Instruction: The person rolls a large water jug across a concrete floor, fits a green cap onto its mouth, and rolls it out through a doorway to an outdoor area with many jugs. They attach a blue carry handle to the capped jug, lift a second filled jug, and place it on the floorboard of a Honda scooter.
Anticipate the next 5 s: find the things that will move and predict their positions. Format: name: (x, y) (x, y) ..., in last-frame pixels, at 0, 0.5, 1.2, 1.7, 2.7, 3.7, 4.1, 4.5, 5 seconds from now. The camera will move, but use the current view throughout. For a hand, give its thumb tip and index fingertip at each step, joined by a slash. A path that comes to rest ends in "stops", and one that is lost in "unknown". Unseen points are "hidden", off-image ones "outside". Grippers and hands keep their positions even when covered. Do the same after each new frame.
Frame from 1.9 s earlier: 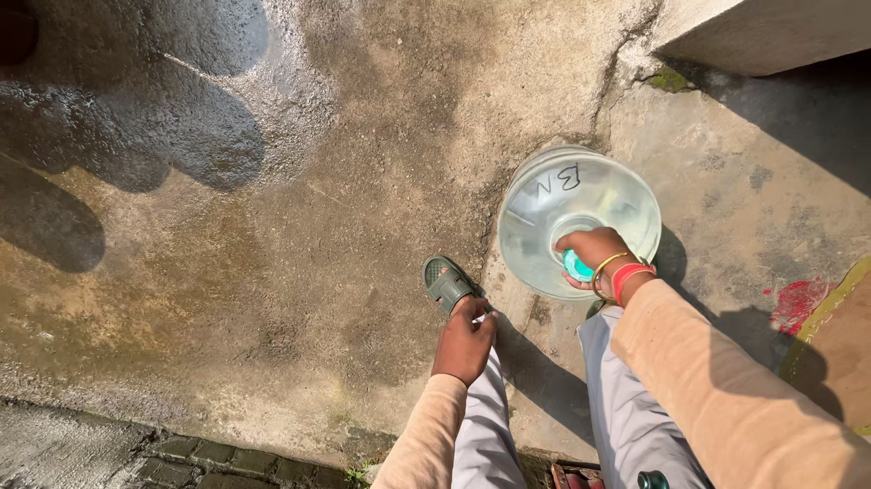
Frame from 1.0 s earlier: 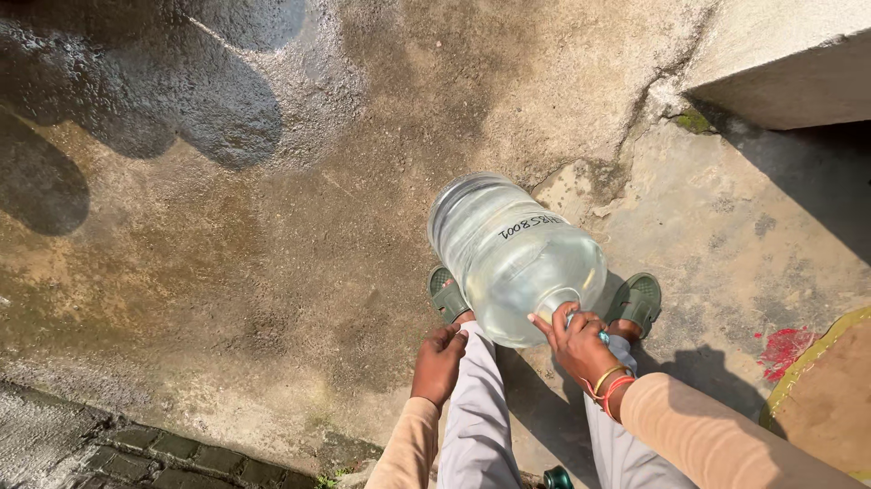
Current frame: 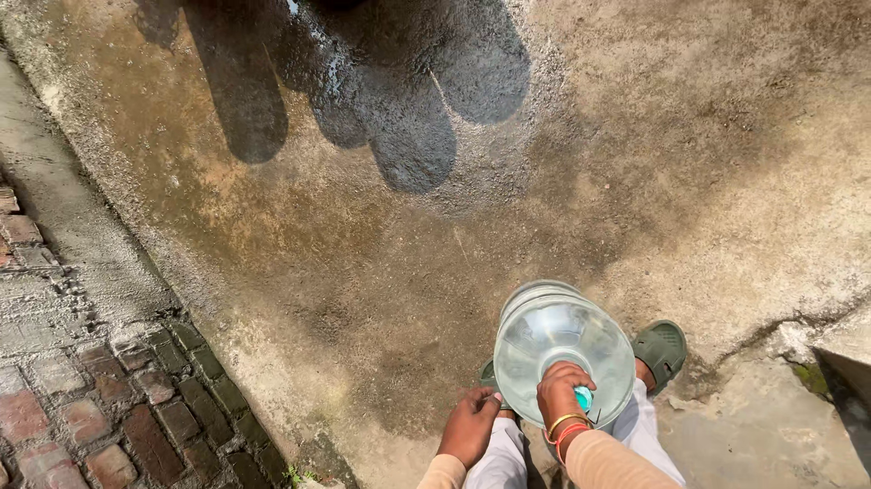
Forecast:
large filled clear water jug with green cap: (561, 353) (610, 321) (732, 215) (721, 161) (698, 160) (789, 28) outside outside outside
left hand: (502, 389)/(495, 385) (623, 387)/(600, 378) (630, 351)/(610, 342) (660, 322)/(640, 312) (621, 230)/(600, 233) (774, 110)/(741, 117) (786, 63)/(749, 77) (777, 34)/(743, 51) outside
right hand: (564, 371)/(581, 354) (659, 352)/(657, 344) (740, 253)/(756, 252) (708, 147)/(723, 145) (768, 165)/(709, 135) (867, 27)/outside outside outside outside

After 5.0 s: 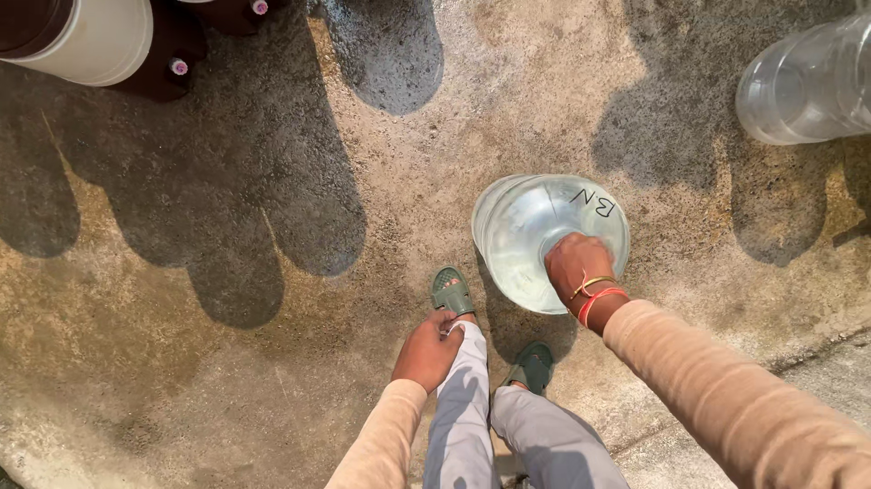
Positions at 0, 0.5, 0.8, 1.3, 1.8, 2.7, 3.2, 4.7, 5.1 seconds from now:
large filled clear water jug with green cap: (548, 240) (552, 245) (545, 247) (563, 215) (643, 85) (649, 57) stops
left hand: (460, 328)/(451, 317) (444, 317)/(435, 307) (479, 303)/(465, 296) (573, 254)/(551, 248) (599, 232)/(575, 225) (661, 185)/(625, 173) (776, 171)/(726, 152) (713, 278)/(778, 233) outside
right hand: (568, 257)/(576, 243) (570, 242)/(559, 210) (572, 255)/(559, 223) (637, 226)/(647, 189) outside/(646, 47) (779, 246)/(769, 259) (834, 180)/(805, 184) (743, 403)/(758, 387) outside

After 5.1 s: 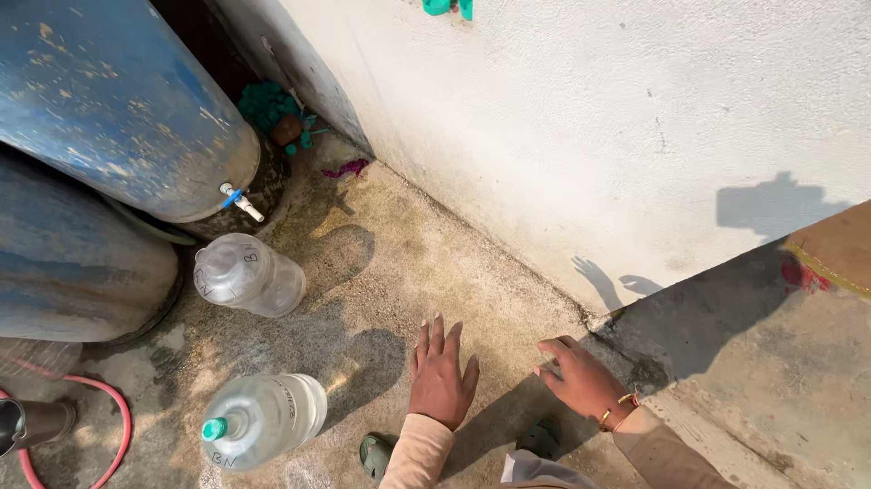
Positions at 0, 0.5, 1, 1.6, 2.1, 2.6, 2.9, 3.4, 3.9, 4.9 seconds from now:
blue plastic carry handle: hidden outside outside outside outside (202, 33) (255, 260) (286, 372) (247, 402) (243, 421)
left hand: (475, 359)/(456, 323) (511, 270)/(489, 233) (382, 182)/(357, 159) (276, 209)/(250, 201) (278, 204)/(253, 209) (247, 187)/(242, 204) (257, 290)/(272, 289) (294, 391)/(288, 394) (279, 440)/(281, 445) (250, 427)/(225, 437)
right hand: (536, 371)/(537, 344) (562, 345)/(561, 317) (446, 243)/(443, 231) outside outside (222, 52)/(207, 47) (268, 240)/(248, 249) (329, 380)/(323, 375) (283, 416)/(282, 403) (265, 446)/(274, 436)

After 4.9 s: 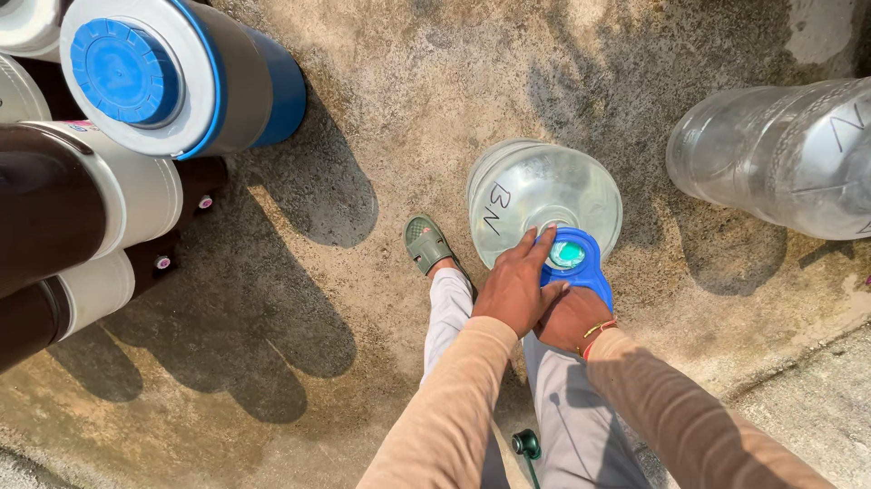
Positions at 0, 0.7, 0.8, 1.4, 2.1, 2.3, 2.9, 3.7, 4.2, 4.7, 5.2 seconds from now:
large filled clear water jug with green cap: (543, 206) (543, 206) (543, 206) (543, 213) (540, 205) (539, 204) (540, 171) (429, 24) outside outside outside
blue plastic carry handle: (574, 272) (576, 270) (575, 269) (554, 267) (557, 256) (554, 255) (568, 186) (440, 3) outside outside outside
left hand: (564, 290)/(551, 226) (549, 278)/(568, 195) (548, 276)/(576, 209) (503, 278)/(495, 244) (448, 277)/(441, 262) (457, 267)/(448, 250) (399, 193)/(399, 180) (263, 114)/(272, 107) outside outside outside
right hand: (526, 304)/(537, 310) (524, 311)/(527, 304) (523, 311)/(523, 304) (517, 305)/(526, 297) (535, 296)/(525, 282) (539, 298)/(529, 285) (557, 238)/(542, 217) (451, 64)/(446, 65) outside outside outside

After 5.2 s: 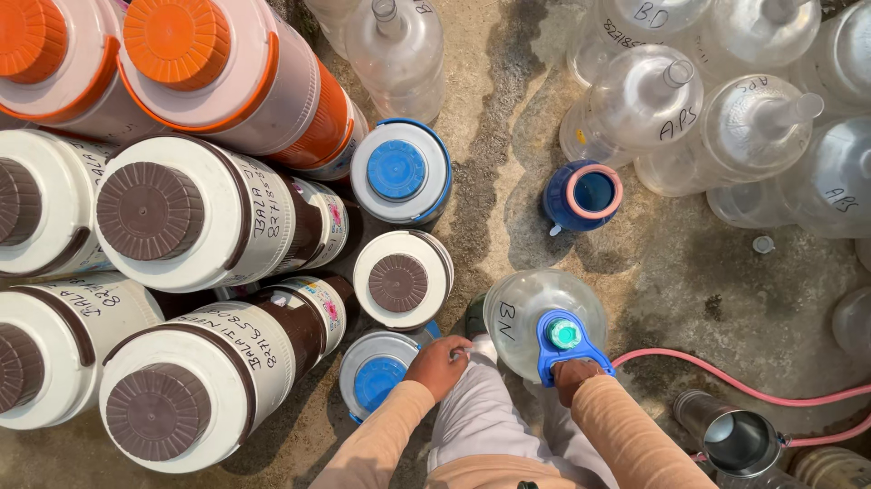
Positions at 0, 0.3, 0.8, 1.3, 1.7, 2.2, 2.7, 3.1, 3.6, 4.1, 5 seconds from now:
large filled clear water jug with green cap: (543, 323) (507, 252) (532, 186) (554, 143) (525, 77) (519, 7) outside outside outside stops
blue plastic carry handle: (569, 348) (530, 263) (550, 181) (578, 128) (552, 55) outside outside outside outside outside outside
left hand: (465, 357)/(468, 346) (449, 315)/(447, 302) (438, 262)/(432, 249) (437, 157)/(437, 151) (438, 94)/(438, 89) (465, 113)/(457, 112) (431, 64)/(426, 66) outside outside outside outside
right hand: (564, 381)/(555, 377) (539, 309)/(527, 292) (547, 224)/(546, 211) (570, 174)/(565, 178) (556, 106)/(545, 112) (538, 18)/(531, 25) outside outside outside outside/(574, 3) outside/(621, 6)

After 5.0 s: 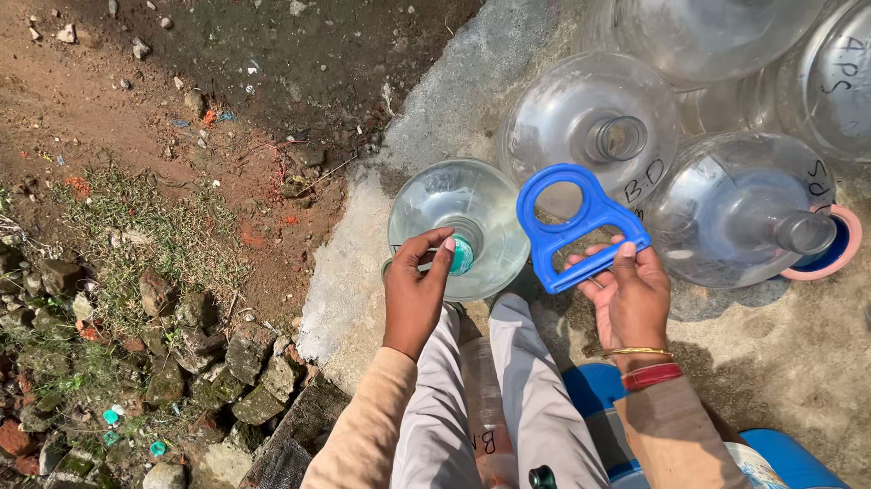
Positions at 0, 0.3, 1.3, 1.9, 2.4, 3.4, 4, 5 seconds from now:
large filled clear water jug with green cap: (459, 228) (460, 228) (460, 234) (399, 242) (374, 199) (370, 179) (369, 207) (108, 298)
blue plastic carry handle: (577, 228) (641, 163) (611, 164) (611, 164) (611, 164) (611, 164) hidden hidden
left hand: (452, 249)/(449, 235) (479, 254)/(452, 225) (427, 262)/(461, 260) (332, 270)/(365, 262) (304, 189)/(304, 197) (253, 170)/(240, 162) (202, 205)/(225, 201) outside
right hand: (627, 242)/(613, 240) (687, 184)/(673, 187) (459, 295)/(450, 258) (349, 301)/(349, 256) (374, 260)/(363, 215) (422, 208)/(426, 164) (456, 147)/(458, 162) (399, 44)/(426, 76)

